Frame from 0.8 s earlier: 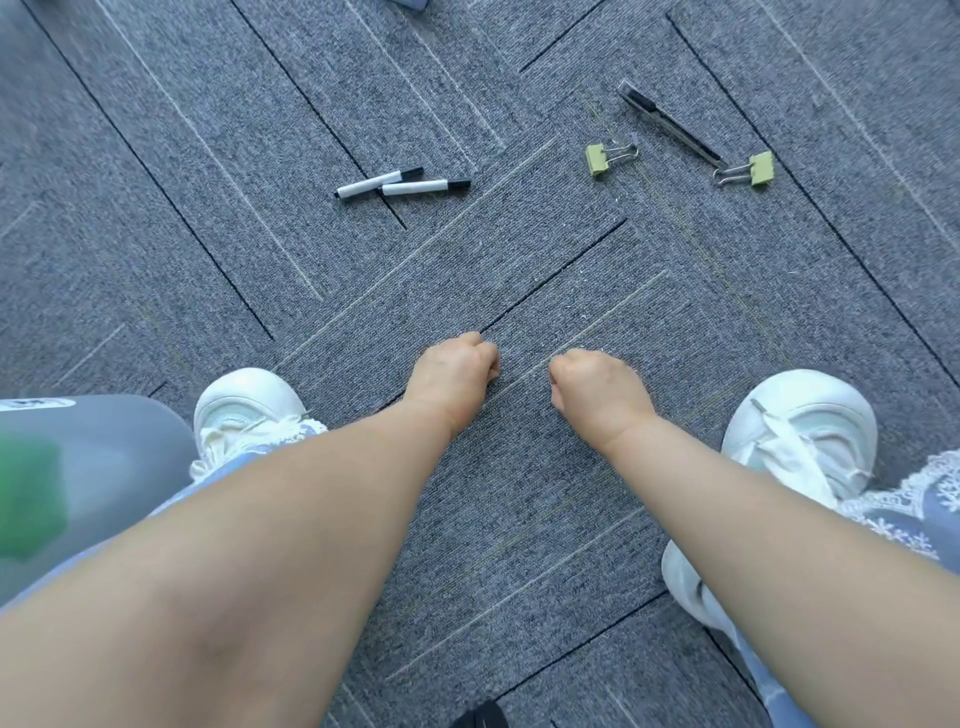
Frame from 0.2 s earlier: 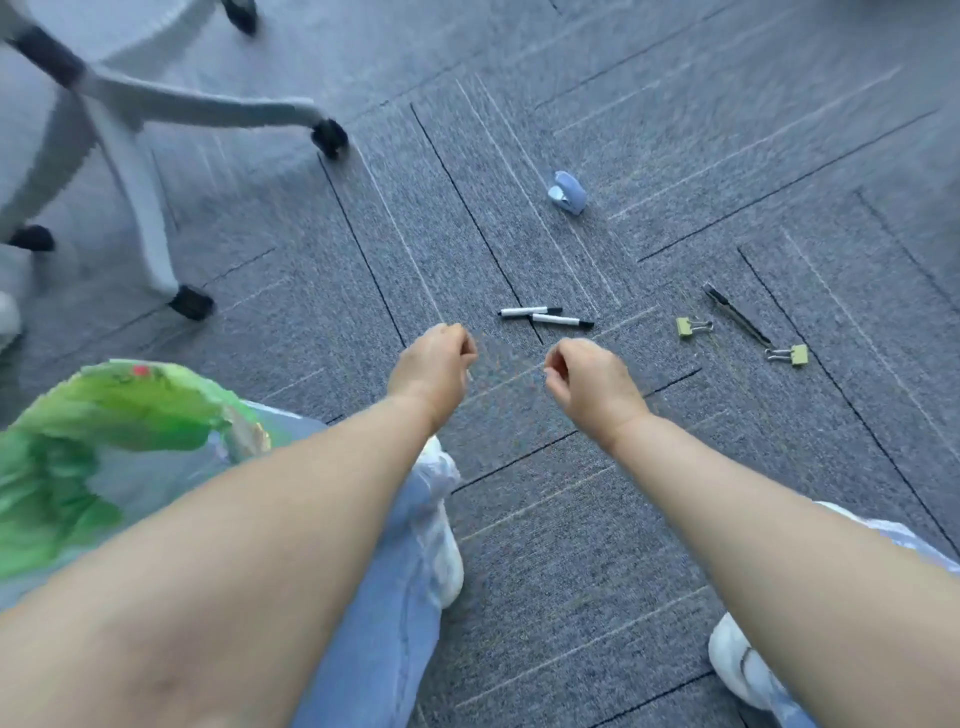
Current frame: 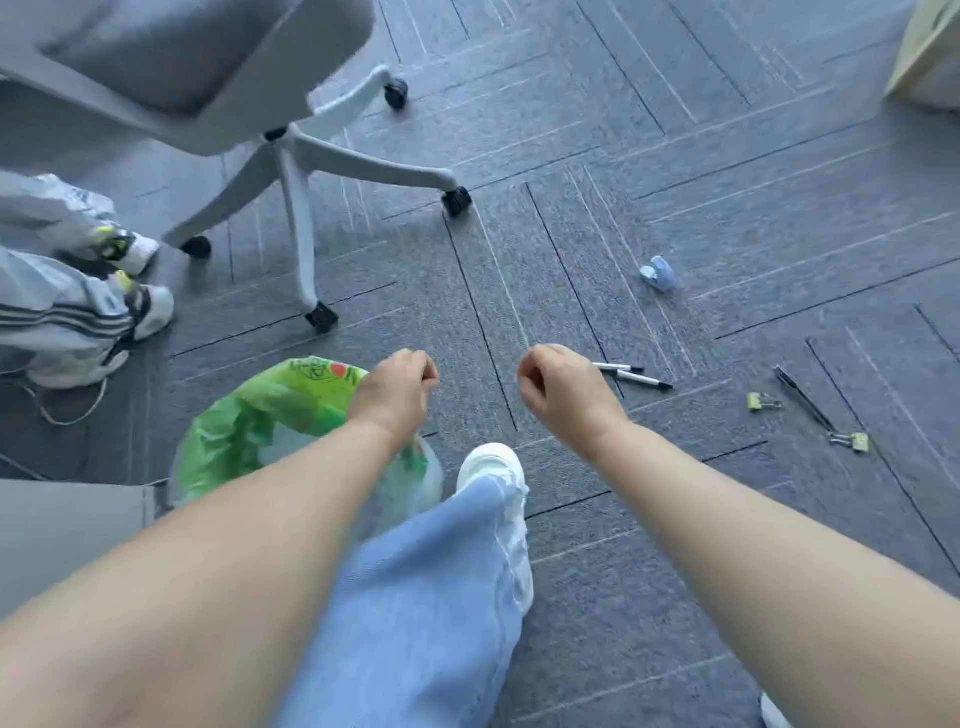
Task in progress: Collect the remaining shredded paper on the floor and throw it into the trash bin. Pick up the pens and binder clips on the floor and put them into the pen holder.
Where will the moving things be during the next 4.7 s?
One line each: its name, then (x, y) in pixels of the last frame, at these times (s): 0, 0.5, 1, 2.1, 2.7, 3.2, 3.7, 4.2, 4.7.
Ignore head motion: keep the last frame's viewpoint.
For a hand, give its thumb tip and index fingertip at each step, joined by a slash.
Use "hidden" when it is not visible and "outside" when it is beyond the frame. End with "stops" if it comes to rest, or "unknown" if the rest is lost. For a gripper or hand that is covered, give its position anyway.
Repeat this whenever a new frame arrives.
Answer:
pair of white markers with black caps: (631, 374) (631, 374) (631, 374) (631, 374) (631, 374) (658, 384) (771, 402) (811, 407) (719, 341)
black pen: (804, 399) (804, 399) (804, 399) (804, 399) (804, 399) (804, 399) (804, 399) (824, 408) (725, 329)
left hand: (428, 377)/(428, 378) (236, 486)/(268, 472) (230, 480)/(249, 483) (624, 374)/(631, 363) (631, 386)/(620, 363) (641, 380)/(642, 378) (755, 394)/(753, 382) (789, 382)/(800, 379) (697, 333)/(702, 331)
right hand: (523, 375)/(525, 376) (334, 455)/(315, 460) (312, 452)/(319, 463) (709, 409)/(683, 402) (759, 407)/(743, 390) (766, 415)/(765, 400) (844, 439)/(857, 424) (835, 448)/(842, 446) (775, 390)/(796, 400)

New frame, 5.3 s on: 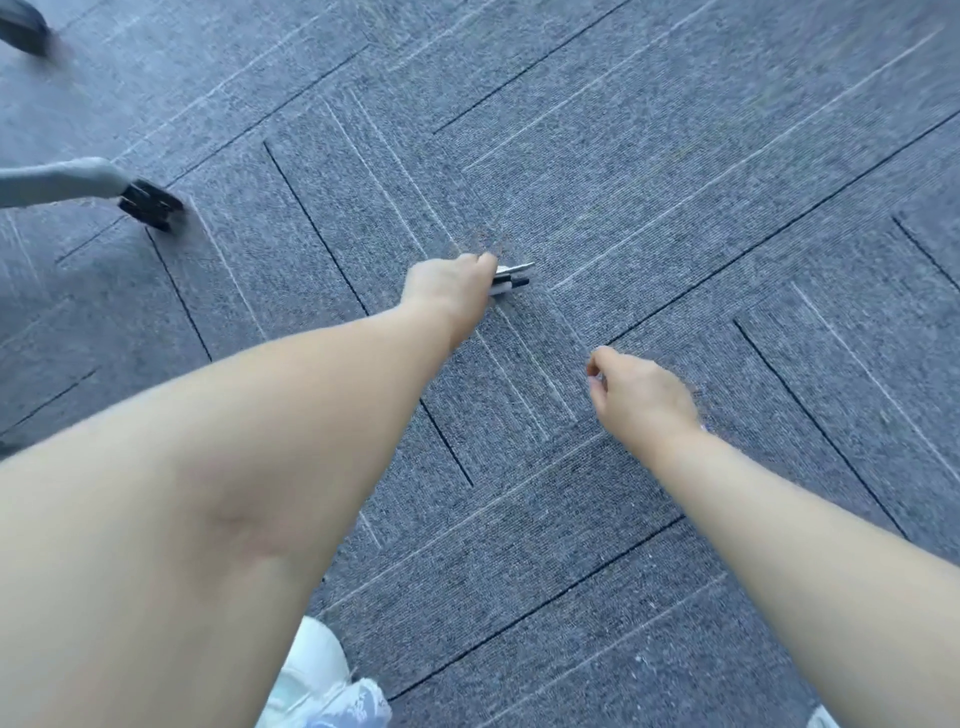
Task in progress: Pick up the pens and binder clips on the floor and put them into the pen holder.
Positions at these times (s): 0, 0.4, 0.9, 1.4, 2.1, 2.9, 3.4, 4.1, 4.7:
pair of white markers with black caps: (506, 284) (372, 351) hidden hidden hidden hidden hidden hidden hidden
black pen: (511, 270) (367, 327) hidden hidden hidden hidden hidden hidden hidden
left hand: (479, 283)/(477, 267) (345, 367)/(347, 351) unknown
right hand: (593, 368)/(594, 368) (480, 353)/(487, 357) unknown

